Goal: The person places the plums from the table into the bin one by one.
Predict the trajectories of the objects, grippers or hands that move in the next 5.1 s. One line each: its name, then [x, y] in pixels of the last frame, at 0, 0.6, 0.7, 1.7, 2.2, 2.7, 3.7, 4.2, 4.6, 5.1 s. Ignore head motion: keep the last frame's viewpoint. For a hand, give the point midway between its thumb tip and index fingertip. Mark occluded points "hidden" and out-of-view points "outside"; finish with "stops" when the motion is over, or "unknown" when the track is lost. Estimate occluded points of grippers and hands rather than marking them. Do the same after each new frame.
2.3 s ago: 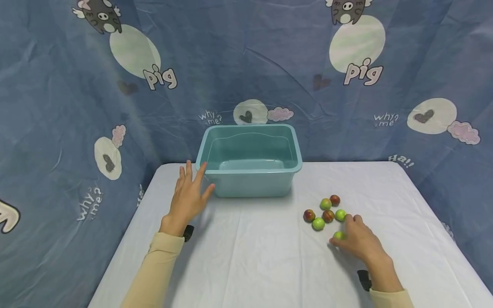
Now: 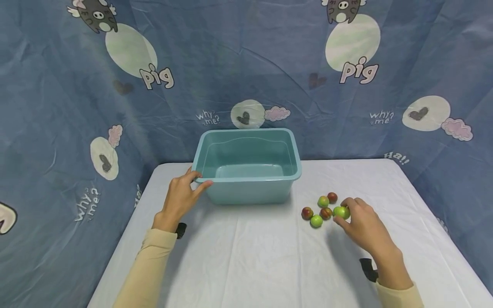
teal plastic bin: [247, 166] [249, 173] [250, 175] [254, 190] [255, 197] stops
green plum: [343, 213] [341, 200] [339, 195] [324, 176] [313, 176] [304, 177] [300, 181] [299, 182] [249, 213] [249, 213]
left hand: [201, 180] [199, 188] [199, 190] [196, 202] [195, 207] [194, 198] [191, 185] stops
right hand: [330, 213] [328, 200] [326, 195] [314, 177] [302, 177] [295, 178] [290, 181] [289, 183] [291, 181] [305, 176]

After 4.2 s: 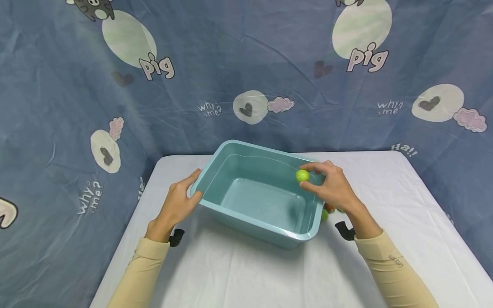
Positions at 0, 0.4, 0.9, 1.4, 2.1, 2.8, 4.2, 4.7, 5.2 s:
green plum: [303, 176] [251, 207] stops
green plum: [343, 207] [343, 207] [343, 207] [343, 207] [343, 207] [343, 207] [344, 203] [347, 197] [352, 187]
right hand: [292, 177] [295, 175] [308, 170] [329, 171] [335, 182] [335, 191] [335, 204] [336, 198] [340, 188]

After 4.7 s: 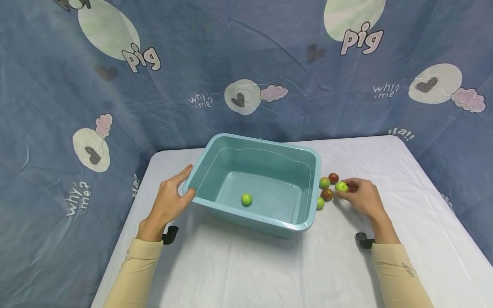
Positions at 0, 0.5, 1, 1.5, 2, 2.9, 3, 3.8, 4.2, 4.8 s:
green plum: [341, 187] [345, 177] [347, 170] [338, 158] [327, 153] [306, 155] [304, 156] [256, 197] stops
right hand: [332, 188] [335, 178] [335, 171] [327, 160] [317, 155] [295, 157] [294, 158] [296, 158] [304, 155] [322, 153]

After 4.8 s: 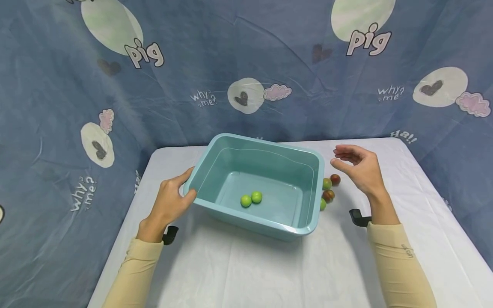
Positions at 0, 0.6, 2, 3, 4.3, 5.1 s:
dark red plum: [335, 180] [335, 180] [335, 180] [336, 179] [341, 164] [341, 150]
right hand: [325, 154] [329, 163] [328, 173] [326, 179] [330, 163] [329, 150]

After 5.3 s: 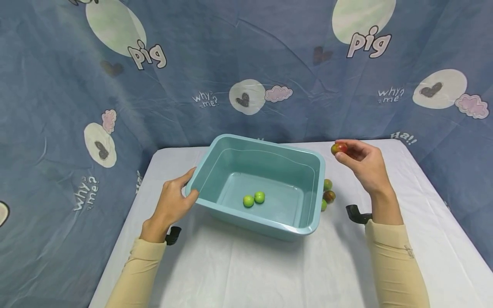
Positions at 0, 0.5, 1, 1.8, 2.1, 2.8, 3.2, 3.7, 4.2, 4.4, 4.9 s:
dark red plum: [339, 149] [320, 150] [306, 156] [301, 157] [288, 195] stops
right hand: [327, 149] [309, 150] [297, 156] [293, 157] [294, 157] [308, 153] [318, 155] [325, 161] [324, 168] [323, 170] [322, 172]

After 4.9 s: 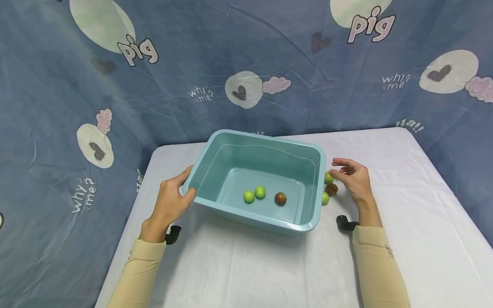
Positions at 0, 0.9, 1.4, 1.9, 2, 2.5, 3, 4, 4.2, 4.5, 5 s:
yellow-green plum: [328, 178] [329, 177] [329, 176] [330, 174] [330, 174] [330, 171] [332, 163] [331, 146] [323, 147] [311, 152] [304, 154]
right hand: [323, 166] [320, 173] [319, 175] [320, 174] [319, 173] [319, 170] [322, 163] [322, 144] [314, 146] [303, 151] [295, 154]

